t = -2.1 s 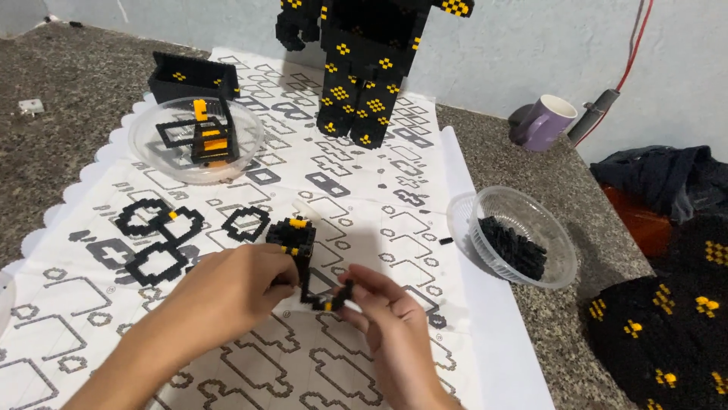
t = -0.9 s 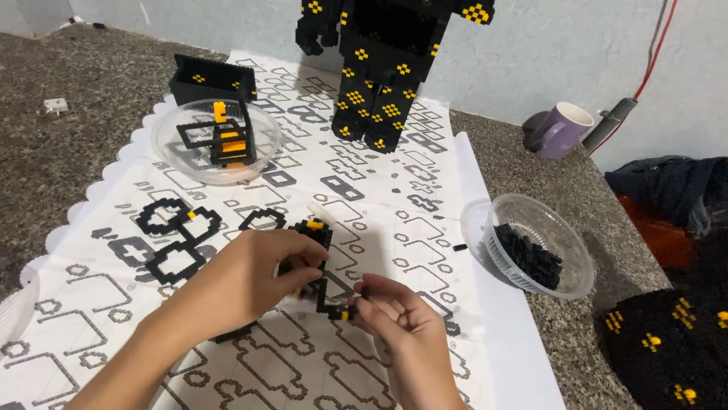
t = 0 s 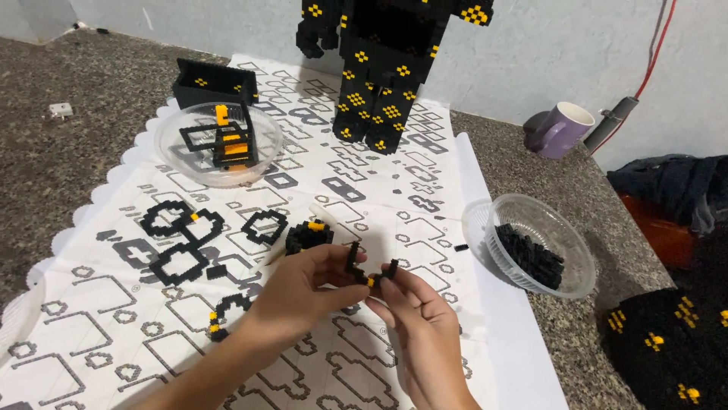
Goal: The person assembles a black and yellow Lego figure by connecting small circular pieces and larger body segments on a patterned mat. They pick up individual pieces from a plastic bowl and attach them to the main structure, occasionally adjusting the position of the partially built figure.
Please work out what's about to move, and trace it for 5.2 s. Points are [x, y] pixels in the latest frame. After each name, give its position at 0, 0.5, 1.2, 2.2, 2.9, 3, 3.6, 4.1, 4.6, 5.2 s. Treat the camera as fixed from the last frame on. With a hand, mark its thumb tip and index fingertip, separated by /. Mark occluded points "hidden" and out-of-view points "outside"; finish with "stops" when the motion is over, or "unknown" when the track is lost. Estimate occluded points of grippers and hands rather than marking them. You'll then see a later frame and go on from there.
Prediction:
small black and yellow brick piece: [371, 281] [370, 278] [366, 265] [356, 278] [354, 277] [353, 275] [351, 279] [355, 274] [372, 277] [372, 279]
small stepped black brick piece: [390, 270] [388, 271] [384, 256] [376, 280] [374, 276] [374, 276] [373, 284] [376, 277] [389, 270] [393, 270]
left hand: [367, 291]/[365, 261] [365, 284]/[367, 257] [360, 274]/[363, 254] [351, 279]/[354, 275] [357, 285]/[359, 267] [357, 285]/[359, 265] [353, 286]/[357, 269] [358, 282]/[360, 261] [361, 286]/[370, 262] [358, 274]/[360, 261]
right hand: [386, 287]/[383, 269] [399, 280]/[378, 271] [393, 279]/[374, 269] [362, 296]/[354, 293] [372, 289]/[357, 295] [369, 289]/[355, 292] [365, 293]/[360, 276] [374, 289]/[366, 272] [397, 276]/[385, 265] [385, 281]/[379, 260]

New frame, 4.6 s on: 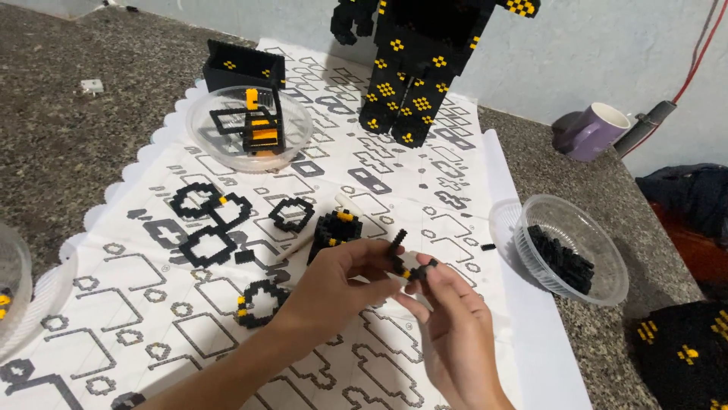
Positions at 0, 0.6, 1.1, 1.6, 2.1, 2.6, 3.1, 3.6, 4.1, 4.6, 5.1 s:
small black and yellow brick piece: [407, 273] [407, 275] [411, 278] [422, 277] [414, 273] [408, 281] [412, 287] [400, 309] [388, 319] [379, 321] [379, 321]
L-shaped black brick piece: [396, 246] [397, 248] [399, 249] [391, 268] hidden hidden hidden [402, 287] [402, 287] [397, 279] [428, 274]
small stepped black brick piece: [425, 268] [430, 268] [435, 270] [445, 266] [432, 269] [422, 278] [425, 280] [432, 270] [433, 264] [436, 262] [430, 261]
left hand: [400, 282]/[408, 258] [396, 269]/[397, 257] [402, 268]/[403, 259] [389, 281]/[394, 256] [407, 278]/[412, 268] [396, 280]/[408, 275] [398, 280]/[407, 278] [392, 313]/[396, 310] [384, 327]/[383, 320] [380, 281]/[387, 276] [405, 269]/[418, 279]
right hand: [432, 274]/[419, 262] [420, 278]/[412, 256] [422, 282]/[415, 258] [429, 282]/[428, 250] [424, 281]/[418, 269] [409, 284]/[405, 282] [415, 282]/[408, 281] [431, 277]/[422, 265] [441, 271]/[430, 264] [435, 266]/[429, 255] [409, 285]/[414, 259]

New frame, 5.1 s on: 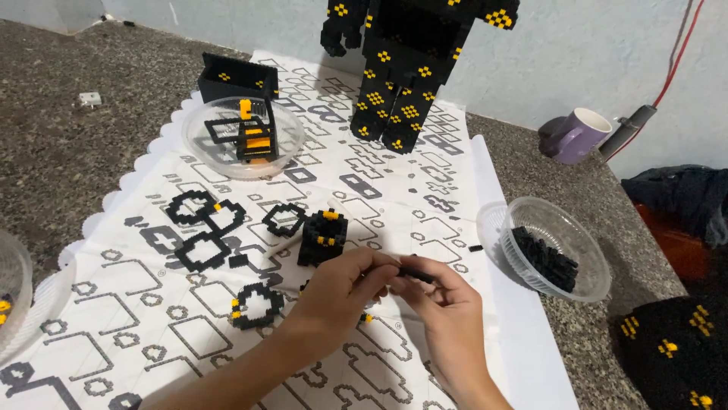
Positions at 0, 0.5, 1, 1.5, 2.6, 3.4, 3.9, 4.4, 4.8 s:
small black and yellow brick piece: [366, 317] [366, 317] [366, 317] hidden [404, 276] [400, 281] [371, 314] stops
L-shaped black brick piece: [412, 273] [412, 285] [410, 272] [374, 266] stops
small stepped black brick piece: [417, 262] [411, 261] [411, 261] [411, 261] [411, 261] [411, 261] [411, 261] [408, 265] [402, 268]
left hand: [390, 268]/[403, 278] [389, 276]/[394, 289] [388, 268]/[384, 273] [361, 239]/[373, 236] [392, 280]/[397, 269] [391, 282]/[397, 275] [357, 270]/[373, 256] [336, 282]/[374, 258] [383, 279]/[387, 262]
right hand: [395, 284]/[400, 259] [399, 291]/[396, 273] [402, 282]/[389, 277] [356, 333]/[354, 312] [416, 281]/[406, 273] [411, 288]/[402, 275] [379, 316]/[377, 318] [408, 285]/[408, 274] [397, 283]/[397, 250]

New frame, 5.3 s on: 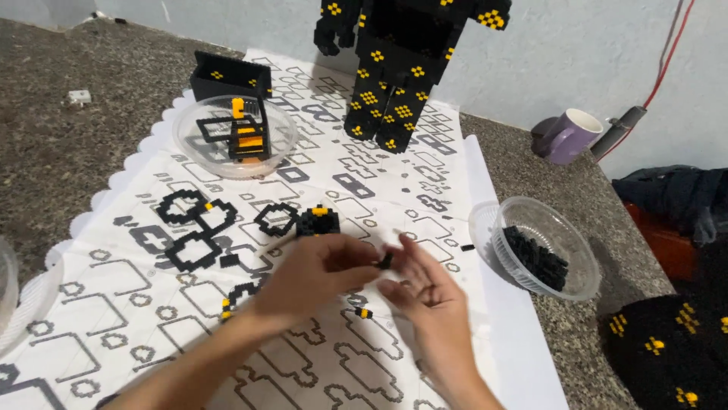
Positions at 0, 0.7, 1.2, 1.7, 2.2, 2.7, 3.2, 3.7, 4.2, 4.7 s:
small black and yellow brick piece: [363, 313] [363, 313] [363, 313] [363, 313] [363, 313] [363, 313] [363, 313] [359, 311] [367, 290] [372, 283]
small stepped black brick piece: [384, 262] [390, 275] [387, 279] [387, 281] [387, 278] [383, 282] [396, 265] [395, 236] stops
left hand: [381, 274]/[381, 265] [373, 283]/[384, 280] [361, 296]/[373, 297] [361, 301]/[382, 294] [357, 296]/[378, 287] [363, 305]/[379, 297] [352, 272]/[355, 263] [348, 252]/[352, 251] [362, 280]/[370, 281] [368, 272]/[376, 270]
right hand: [384, 291]/[400, 236] [387, 282]/[379, 268] [384, 285]/[372, 273] [380, 288]/[372, 278] [382, 284]/[371, 277] [375, 291]/[367, 284] [398, 276]/[388, 264] [360, 323]/[354, 305] [370, 299]/[378, 266] [374, 294]/[384, 264]

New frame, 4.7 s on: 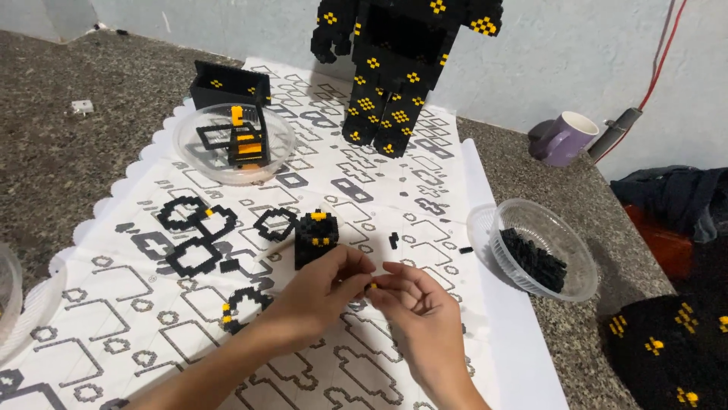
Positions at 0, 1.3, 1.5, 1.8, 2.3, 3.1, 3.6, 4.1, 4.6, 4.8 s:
small white plastic hammer: [279, 247] [279, 247] [279, 247] [279, 247] [279, 247] [279, 247] [279, 247] [279, 247] [299, 246] [308, 245]
left hand: [367, 276]/[374, 274] [367, 271]/[374, 258] [367, 271]/[375, 261] [369, 271]/[378, 264] [370, 270]/[377, 263] [369, 269]/[375, 263] [369, 268]/[374, 272] [370, 269]/[372, 269] [287, 253]/[281, 251] [233, 262]/[263, 268]
right hand: [373, 298]/[383, 268] [385, 285]/[390, 264] [384, 284]/[391, 262] [384, 285]/[391, 264] [388, 284]/[394, 265] [390, 284]/[395, 261] [389, 286]/[395, 265] [384, 284]/[387, 267] [373, 299]/[371, 279] [374, 297]/[372, 276]

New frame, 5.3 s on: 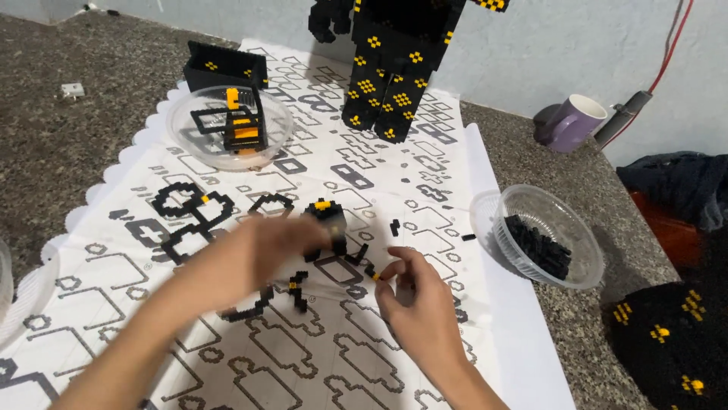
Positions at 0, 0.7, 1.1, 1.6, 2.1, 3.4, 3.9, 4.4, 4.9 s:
small black and yellow brick piece: [373, 274] [383, 272] [385, 274] [386, 271] [386, 268] hidden hidden [405, 281] hidden
small stepped black brick piece: [396, 228] [396, 228] [396, 228] [396, 228] [396, 228] [396, 228] [375, 262] stops
small white plastic hammer: [330, 231] [351, 266] [366, 263] [367, 263] [363, 255] [343, 224] stops
black and yellow cube-shaped brick segment: [325, 223] [325, 223] [325, 223] [325, 223] [325, 223] [303, 206] stops
left hand: [303, 247]/[328, 244] [332, 285]/[315, 307] [340, 269]/[338, 288] [344, 271]/[343, 275] [340, 263]/[352, 274] [312, 257]/[338, 225] [359, 258]/[364, 234] [367, 268]/[378, 256] [366, 273]/[376, 252]
right hand: [387, 289]/[385, 255] [390, 285]/[399, 247] [392, 285]/[398, 276] [389, 277]/[405, 280] [391, 281]/[405, 277] [391, 264]/[379, 231] [384, 277]/[382, 264] [373, 278]/[386, 239] [383, 266]/[372, 257]

